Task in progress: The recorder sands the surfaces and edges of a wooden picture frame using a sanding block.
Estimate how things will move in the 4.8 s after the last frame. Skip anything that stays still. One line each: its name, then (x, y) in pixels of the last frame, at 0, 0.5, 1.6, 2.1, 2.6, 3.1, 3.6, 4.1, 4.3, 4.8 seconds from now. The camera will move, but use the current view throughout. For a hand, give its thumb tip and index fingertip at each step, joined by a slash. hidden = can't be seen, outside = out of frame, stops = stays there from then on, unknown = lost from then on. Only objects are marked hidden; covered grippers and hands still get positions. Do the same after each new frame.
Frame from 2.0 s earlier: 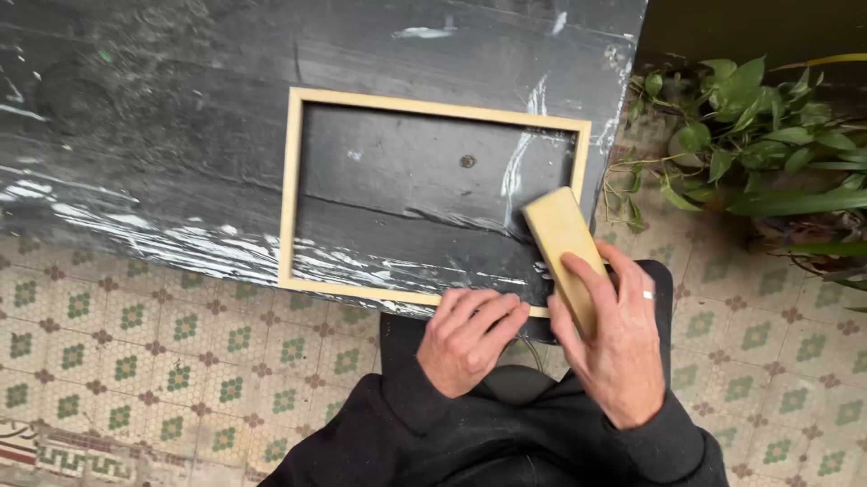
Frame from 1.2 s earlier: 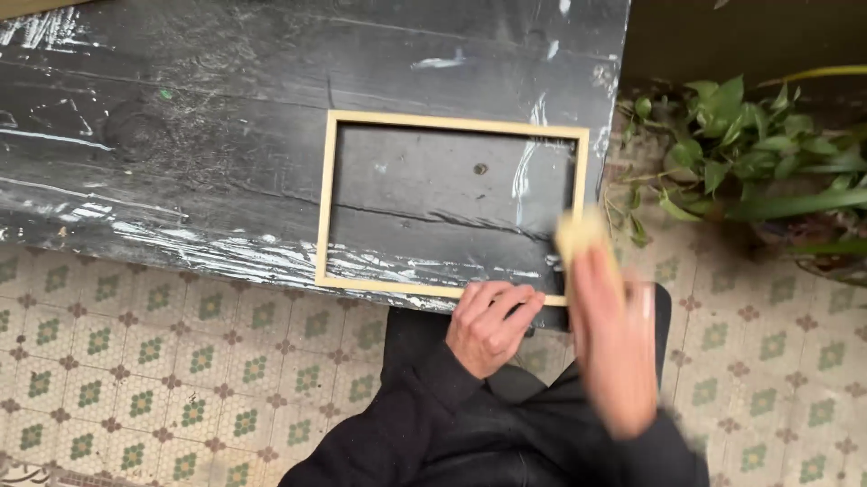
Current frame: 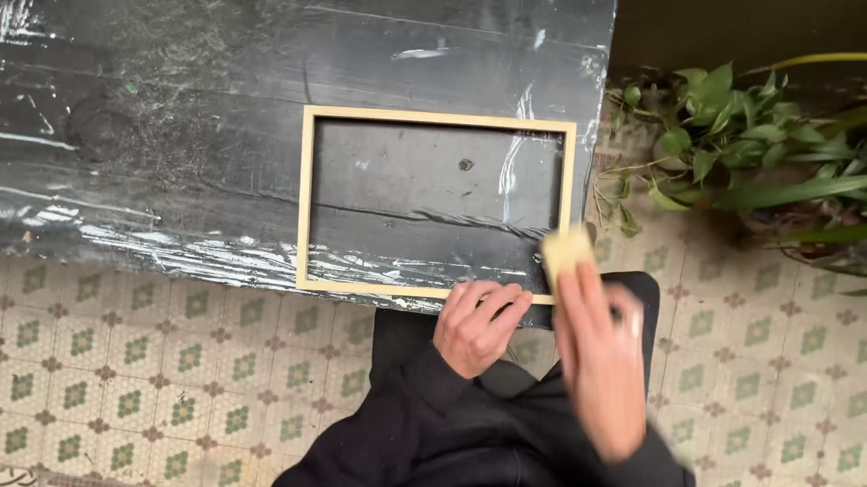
light wooden picture frame: (435, 204) (437, 197) (435, 204) (443, 194) (438, 201) (448, 196) (441, 200) (441, 200) (441, 200) (447, 225)
wooden sanding block: (580, 300) (590, 183) (583, 258) (590, 242) (583, 226) (591, 293) (685, 330) (699, 355) (699, 358) (715, 330)
left hand: (513, 310)/(527, 292) (514, 311)/(528, 294) (518, 306)/(526, 293) (515, 312)/(530, 295) (521, 312)/(531, 297) (517, 308)/(528, 291) (515, 311)/(515, 260) (563, 223)/(583, 152) (571, 240)/(574, 154) (563, 289)/(571, 236)
right hand: (567, 302)/(570, 247) (569, 221)/(576, 170) (573, 291)/(574, 239) (571, 265)/(578, 214) (569, 253)/(575, 202) (563, 303)/(570, 255) (673, 324)/(698, 289) (688, 347)/(717, 308) (689, 350)/(718, 311) (724, 321)/(753, 271)

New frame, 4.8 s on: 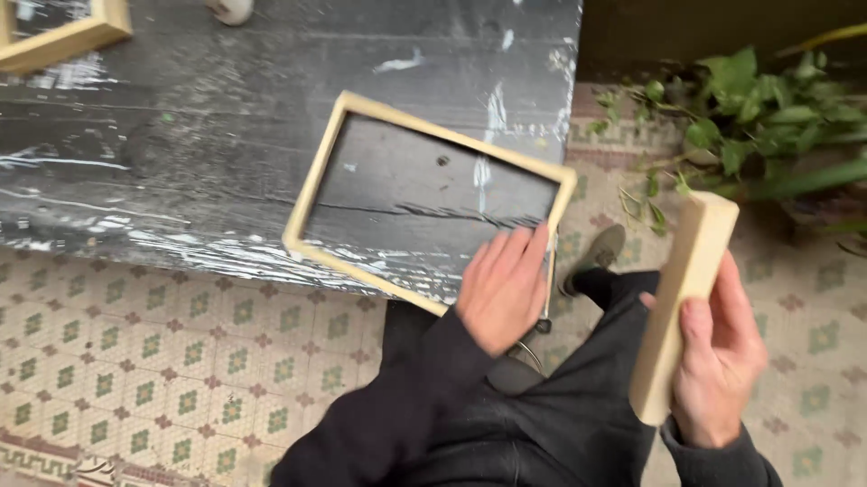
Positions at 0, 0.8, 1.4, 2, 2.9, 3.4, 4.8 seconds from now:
light wooden picture frame: (427, 216) (434, 183) stops
wooden sanding block: (684, 307) (509, 287) (519, 115) (515, 273) (515, 126) (512, 234) (508, 180)
left hand: (535, 272)/(538, 220) (494, 318)/(480, 298) (500, 313)/(486, 296) (499, 319)/(487, 299) stops
right hand: (690, 296)/(722, 245) (502, 316)/(492, 267) (508, 142)/(506, 95) (495, 282)/(497, 235) (502, 157)/(508, 110) (497, 230)/(503, 183) (499, 208)/(497, 155)

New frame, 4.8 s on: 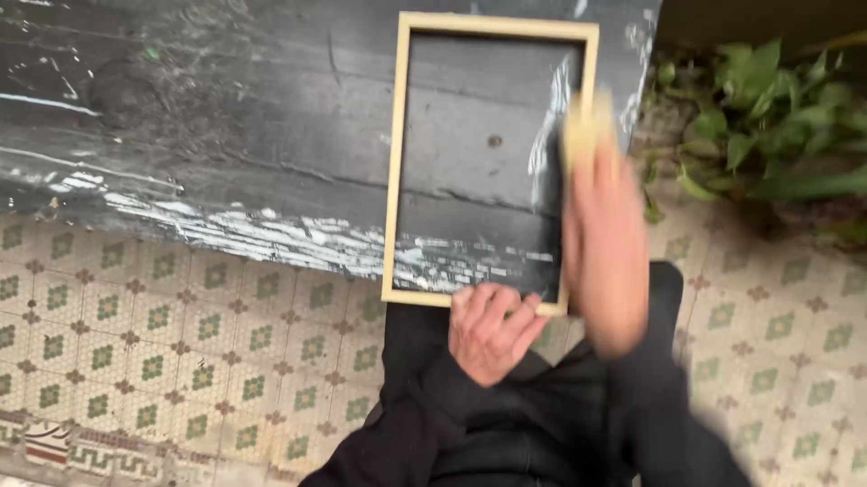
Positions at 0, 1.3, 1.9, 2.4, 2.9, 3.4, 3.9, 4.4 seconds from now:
wooden sanding block: (592, 173) (584, 270) (603, 105) (580, 225) (580, 276) (593, 151) (605, 103) (640, 91)
right hand: (574, 202)/(585, 144) (562, 286)/(568, 232) (572, 155)/(587, 105) (560, 244)/(572, 193) (561, 293)/(569, 246) (570, 160)/(584, 106) (584, 127)/(598, 73) (618, 108)/(632, 48)

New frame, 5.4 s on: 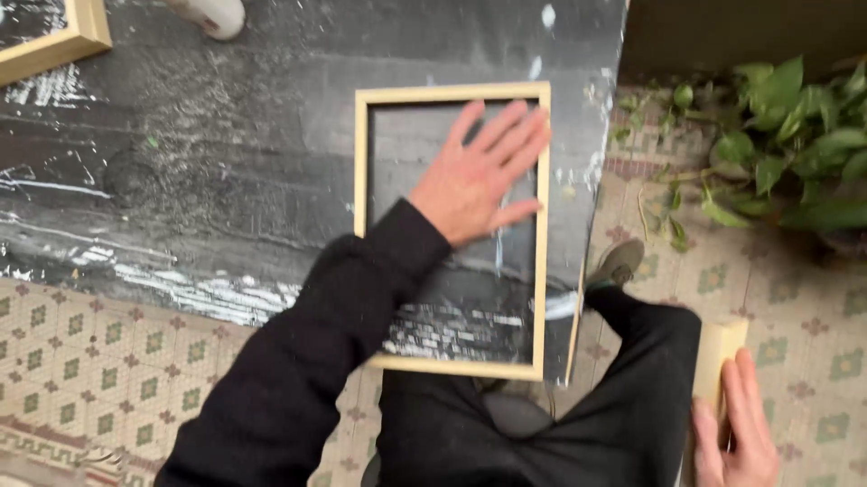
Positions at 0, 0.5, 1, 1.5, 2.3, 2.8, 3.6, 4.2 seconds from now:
light wooden picture frame: (451, 230) (451, 230) (422, 261) (408, 269) stops
wooden sanding block: (711, 403) (710, 435) (678, 432) (569, 267) (549, 370) (560, 269) (548, 370) (553, 279)
left hand: (541, 211)/(546, 129) (564, 335)/(537, 270) (418, 376)/(430, 342) (516, 382)/(514, 365) stops
right hand: (699, 401)/(731, 366) (698, 424)/(736, 380) (662, 422)/(703, 379) (549, 285)/(549, 238) (534, 392)/(526, 329) (545, 286)/(542, 234) (533, 384)/(528, 339) (539, 302)/(533, 253)

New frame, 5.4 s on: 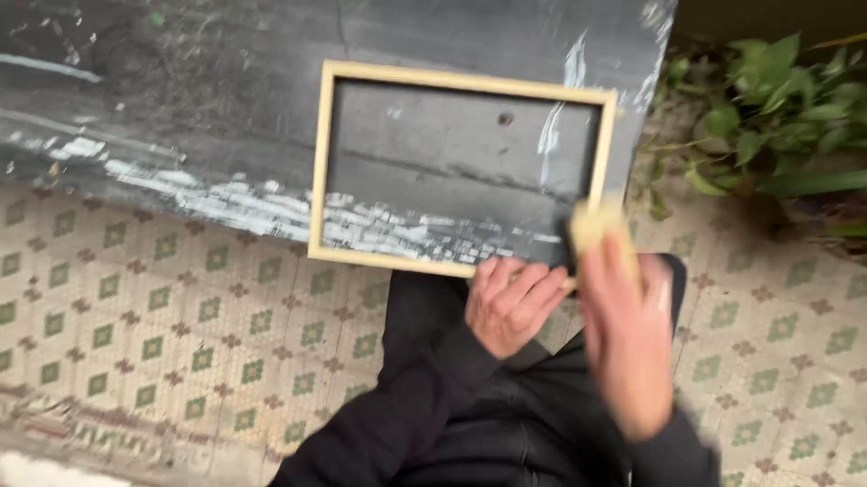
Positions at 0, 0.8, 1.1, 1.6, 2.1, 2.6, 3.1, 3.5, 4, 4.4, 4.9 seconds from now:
light wooden picture frame: (461, 176) (459, 174) (459, 173) (457, 177) (462, 176) (457, 174) (460, 175) (468, 173) (468, 173) (460, 180) (488, 144)
wooden sanding block: (610, 277) (621, 168) (616, 168) (608, 263) (620, 180) (617, 212) (723, 238) (711, 303) (734, 360) (749, 360) (675, 302)
left hand: (561, 285)/(562, 268) (562, 288)/(562, 269) (559, 289)/(562, 271) (560, 290)/(563, 272) (563, 289)/(565, 269) (561, 287)/(563, 267) (561, 295)/(561, 259) (575, 262)/(583, 181) (583, 292)/(600, 194) (606, 199)/(577, 174) (517, 303)/(524, 270)
right hand: (590, 297)/(590, 246) (592, 205)/(609, 147) (584, 196)/(598, 135) (580, 264)/(598, 207) (594, 198)/(606, 138) (598, 239)/(609, 176) (707, 235)/(751, 186) (698, 297)/(738, 261) (717, 344)/(761, 305) (728, 348)/(788, 305) (646, 284)/(680, 233)

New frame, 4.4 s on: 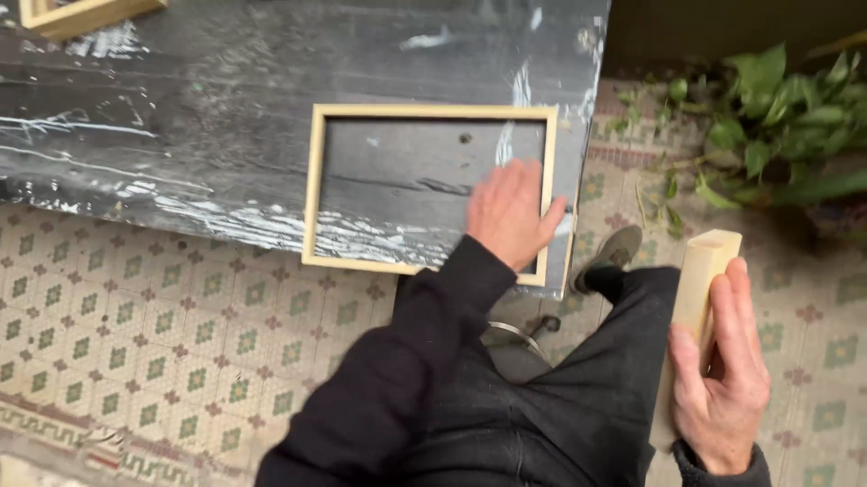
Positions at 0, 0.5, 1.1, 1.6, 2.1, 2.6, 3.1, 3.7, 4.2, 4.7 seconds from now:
light wooden picture frame: (429, 192) (448, 159) (455, 162) (461, 161) (460, 158) (458, 160) (456, 159) (450, 160) (454, 158) (455, 148)
wooden sanding block: (694, 335) (618, 284) (548, 237) (550, 105) (540, 93) (544, 183) (542, 259) (530, 104) (534, 123) (535, 241)
left hand: (559, 201)/(533, 181) (485, 298)/(486, 265) (535, 286)/(505, 282) (541, 297)/(507, 292) (538, 289)/(501, 288) stops
right hand: (677, 327)/(720, 279) (594, 271)/(613, 220) (536, 253)/(530, 201) (535, 122)/(535, 75) (524, 126)/(521, 74) (530, 201)/(521, 144) (527, 253)/(522, 206) (515, 119)/(512, 72) (517, 146)/(521, 92) (514, 235)/(520, 185)

